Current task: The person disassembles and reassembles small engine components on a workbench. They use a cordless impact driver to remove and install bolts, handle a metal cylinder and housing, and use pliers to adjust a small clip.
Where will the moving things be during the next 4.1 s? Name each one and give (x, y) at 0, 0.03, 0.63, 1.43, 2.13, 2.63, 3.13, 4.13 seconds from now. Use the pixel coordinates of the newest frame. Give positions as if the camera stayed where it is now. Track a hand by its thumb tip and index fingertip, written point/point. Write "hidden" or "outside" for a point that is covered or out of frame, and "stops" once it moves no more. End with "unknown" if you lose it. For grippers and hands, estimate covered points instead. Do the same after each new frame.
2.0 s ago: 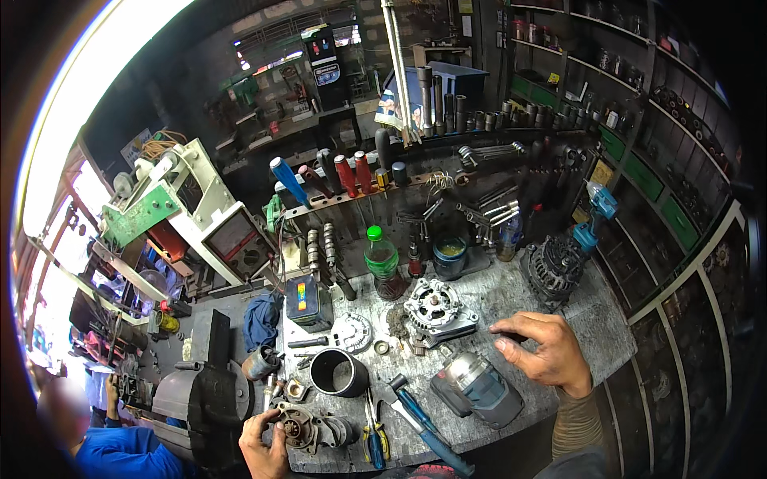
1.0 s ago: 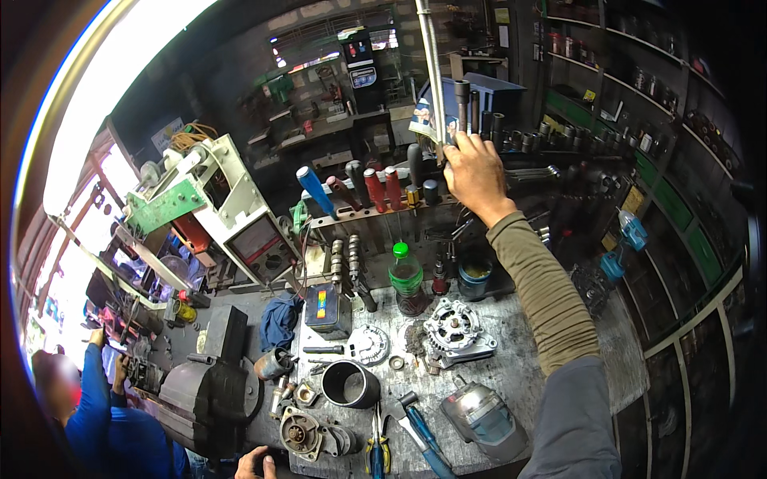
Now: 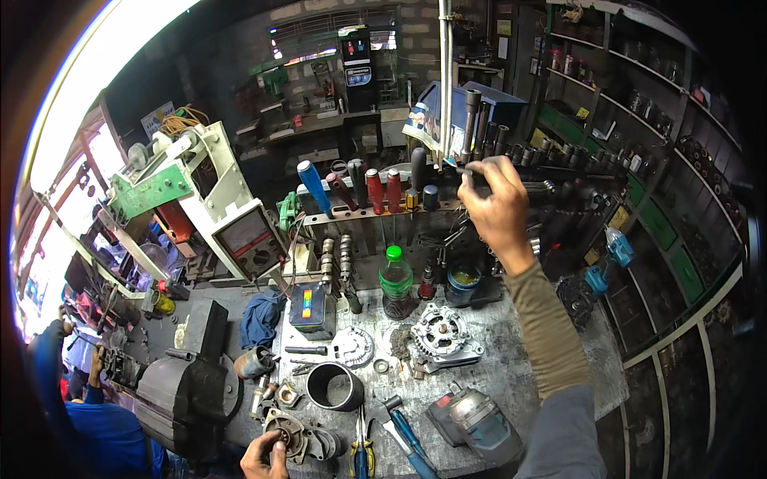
starter motor housing with pinion gear: (300, 439) (300, 440) (273, 451) (272, 439) (288, 437) (290, 436) (284, 435) (292, 435)
claw hammer with blue handle: (405, 445) (405, 445) (405, 445) (400, 438) (397, 435) (396, 429) (288, 438) (193, 419)
small screwdriver bit: (464, 171) (462, 177) (410, 374) (276, 411) (286, 416) (292, 415) (299, 414) (306, 414)
left hand: (280, 444)/(278, 434) (284, 439)/(282, 430) (377, 382)/(408, 374) (276, 420)/(275, 410) (282, 417)/(288, 409) (288, 418)/(292, 409) (295, 421)/(302, 413) (299, 419)/(313, 412)
right hand: (465, 179)/(471, 169) (464, 186)/(471, 176) (409, 397)/(429, 374) (411, 454)/(417, 440) (407, 446)/(414, 430) (405, 436)/(418, 423) (332, 448)/(336, 432) (293, 437)/(292, 424)

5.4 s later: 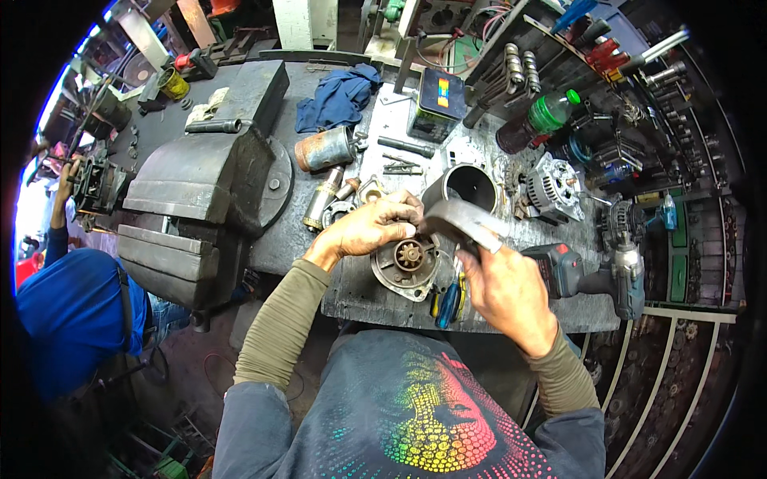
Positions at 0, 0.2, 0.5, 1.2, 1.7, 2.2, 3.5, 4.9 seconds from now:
starter motor housing with pinion gear: (407, 261) (408, 260) (408, 260) (467, 275) (523, 261) stops
claw hammer with blue handle: (470, 237) (474, 236) (495, 229) (504, 305) (493, 291) stops
left hand: (414, 236)/(423, 228) (413, 236)/(422, 229) (412, 235)/(421, 229) (371, 204)/(386, 191) (273, 235)/(263, 211) (342, 343)/(328, 326) (360, 334)/(354, 322) (364, 340)/(349, 331)
right hand: (465, 258)/(474, 238) (463, 263)/(472, 240) (467, 255)/(478, 236) (472, 282)/(481, 266) (550, 226)/(549, 207) (581, 205)/(580, 200) (610, 153)/(609, 148) (678, 171)/(681, 166)

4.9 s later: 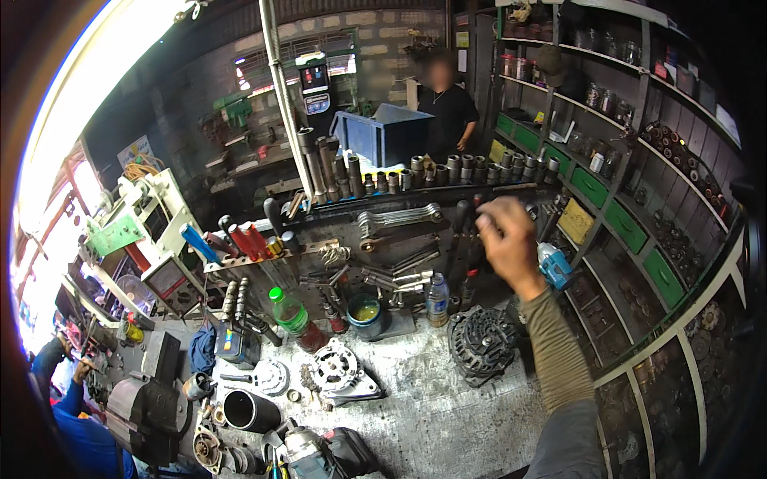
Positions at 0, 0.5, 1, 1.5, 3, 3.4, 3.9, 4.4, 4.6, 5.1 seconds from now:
starter motor housing with pinion gear: (221, 455) (221, 455) (221, 455) (221, 455) (232, 445) (238, 448) (232, 449) stops
cordless impact driver: (324, 457) (324, 457) (324, 457) (324, 457) (324, 457) (324, 457) (324, 457) (332, 462) (329, 464) (274, 461)
short steel socket adapter: hidden (554, 159) (529, 136) (414, 151) (207, 434) stops
left hand: outside outside outside outside (222, 446)/(205, 424) (227, 445)/(211, 425) (223, 445)/(205, 423) (210, 433)/(208, 425) (214, 434)/(208, 423) (218, 438)/(211, 425)
right hand: (485, 223)/(486, 212) (551, 155)/(553, 140) (521, 142)/(521, 134) (409, 149)/(413, 144) (211, 437)/(205, 425) (212, 435)/(206, 425) (225, 449)/(216, 433) (346, 452)/(351, 440) (350, 444)/(353, 440) (316, 465)/(317, 445)

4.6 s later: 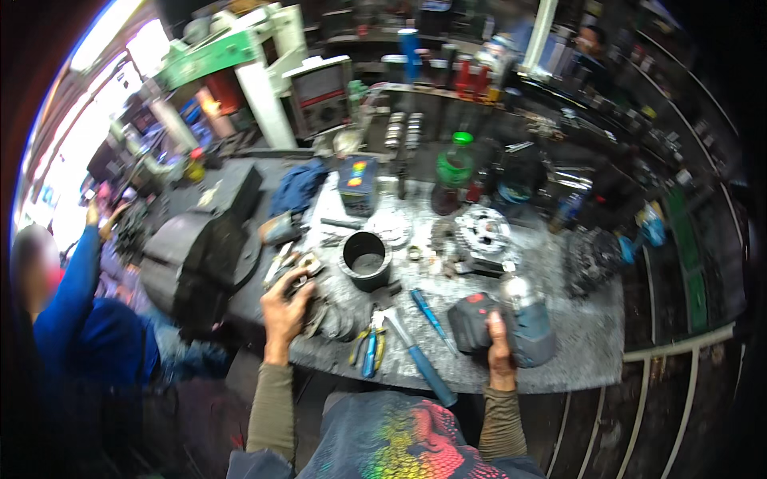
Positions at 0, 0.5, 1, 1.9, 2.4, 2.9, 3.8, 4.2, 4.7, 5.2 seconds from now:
starter motor housing with pinion gear: (321, 316) (332, 313) (350, 307) (332, 321) (317, 317) (322, 318) hidden hidden hidden hidden
cordless impact driver: (508, 323) (472, 311) (334, 273) (350, 268) (306, 272) (305, 268) hidden hidden hidden hidden
short steel socket adapter: (302, 281) (308, 281) (327, 284) hidden hidden hidden hidden hidden hidden hidden
left hand: (311, 284)/(305, 271) (320, 289)/(311, 273) (331, 292)/(323, 274) (339, 294)/(336, 276) (328, 294)/(322, 278) (335, 291)/(332, 274) (340, 294)/(346, 277) (341, 294)/(349, 275) (337, 285)/(348, 275) (326, 290)/(333, 272)
right hand: (493, 312)/(493, 309) (470, 328)/(475, 305) (378, 311)/(368, 277) (399, 273)/(389, 252) (363, 308)/(345, 288) (365, 310)/(345, 286) (365, 302)/(358, 284) (370, 302)/(364, 281) (388, 297)/(364, 274) (369, 301)/(351, 279)

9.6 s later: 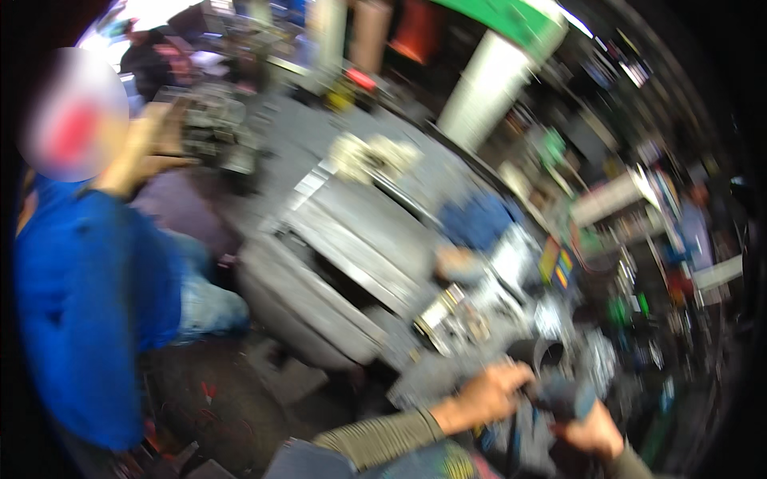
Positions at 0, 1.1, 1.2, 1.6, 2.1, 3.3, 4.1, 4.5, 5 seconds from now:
starter motor housing with pinion gear: hidden (497, 391) (498, 393) (497, 394) (498, 394) (499, 396) (496, 407) (496, 407) (515, 407)
cordless impact driver: hidden (558, 414) (560, 417) (577, 423) (578, 419) (577, 418) (569, 417) (574, 429) (580, 449)
short steel socket adapter: hidden (516, 388) (517, 391) (526, 400) (527, 399) (526, 398) (523, 392) (530, 397) (553, 411)
left hand: (518, 397)/(528, 379) (507, 408)/(507, 351) (508, 408)/(508, 352) (508, 413)/(512, 353) (507, 411)/(512, 352) (503, 412)/(507, 360) (507, 407)/(522, 362) (518, 390)/(532, 373) (527, 401)/(534, 385)
right hand: (548, 428)/(545, 396) (554, 439)/(557, 413) (557, 441)/(558, 414) (564, 459)/(555, 434) (563, 450)/(561, 426) (555, 451)/(551, 426) (546, 444)/(550, 418) (547, 453)/(556, 430) (560, 455)/(579, 432)

